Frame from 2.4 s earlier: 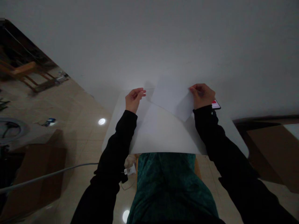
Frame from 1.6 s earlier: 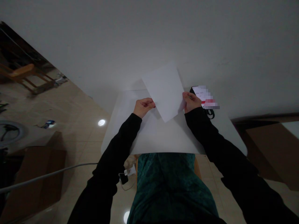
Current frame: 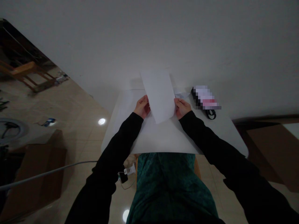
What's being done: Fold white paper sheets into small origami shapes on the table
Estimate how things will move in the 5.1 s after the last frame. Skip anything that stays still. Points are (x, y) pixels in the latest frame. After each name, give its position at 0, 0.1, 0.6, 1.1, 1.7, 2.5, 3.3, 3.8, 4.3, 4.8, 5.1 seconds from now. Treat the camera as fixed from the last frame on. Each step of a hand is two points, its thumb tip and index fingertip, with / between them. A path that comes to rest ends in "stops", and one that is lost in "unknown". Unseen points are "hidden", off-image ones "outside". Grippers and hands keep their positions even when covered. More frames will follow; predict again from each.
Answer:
white paper sheet: (159, 95) (161, 93) (147, 82) (160, 109) (167, 133) (166, 136) (167, 136) (167, 134) (165, 132) (165, 129) (164, 126)
left hand: (149, 96)/(151, 97) (152, 98)/(152, 97) (144, 92)/(147, 90) (156, 104)/(154, 103) (143, 104)/(145, 99) (164, 114)/(165, 114) (164, 113)/(164, 113) (161, 115)/(160, 114) (160, 112)/(158, 112) (155, 114)/(155, 113) (153, 112)/(151, 111)
right hand: (173, 97)/(176, 100) (173, 97)/(176, 100) (171, 95)/(171, 99) (171, 94)/(171, 98) (174, 108)/(176, 108) (168, 111)/(168, 112) (168, 109)/(168, 111) (171, 109)/(172, 111) (171, 107)/(171, 109) (175, 106)/(178, 108) (177, 106)/(178, 106)

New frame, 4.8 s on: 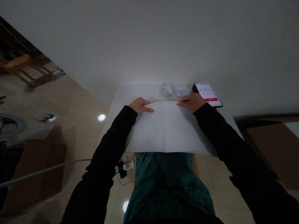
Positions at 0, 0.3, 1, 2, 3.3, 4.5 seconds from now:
white paper sheet: (164, 127) (163, 124) (164, 109) (164, 94) (162, 99) (168, 104)
left hand: (154, 112)/(154, 110) (152, 110)/(150, 109) (142, 92)/(139, 91) (143, 89)/(142, 93) (144, 97)/(141, 94) (146, 97)/(145, 97)
right hand: (175, 103)/(177, 106) (177, 103)/(178, 104) (185, 95)/(188, 95) (189, 85)/(189, 90) (184, 94)/(188, 89) unknown

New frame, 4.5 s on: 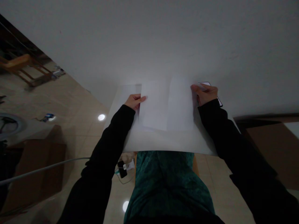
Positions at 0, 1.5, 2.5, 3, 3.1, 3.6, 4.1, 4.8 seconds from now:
white paper sheet: (168, 103) (171, 88) (180, 82) (185, 72) (186, 72) (193, 68) (163, 91) (164, 91)
white paper half sheet: hidden hidden hidden hidden hidden (136, 88) (127, 109) (127, 109)
left hand: (146, 96)/(145, 97) (139, 87)/(137, 88) (143, 91)/(140, 90) (139, 87)/(136, 88) (139, 87)/(136, 89) (133, 96)/(128, 91) (121, 77)/(126, 85) (153, 94)/(150, 100)

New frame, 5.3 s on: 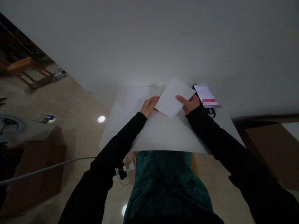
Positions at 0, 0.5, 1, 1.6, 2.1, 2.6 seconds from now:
white paper sheet: (174, 97) (171, 102) (170, 105) (174, 103) (172, 101) (174, 100)
right hand: (177, 97)/(179, 90) (173, 101)/(176, 93) (169, 103)/(171, 100) (167, 103)/(170, 102) stops

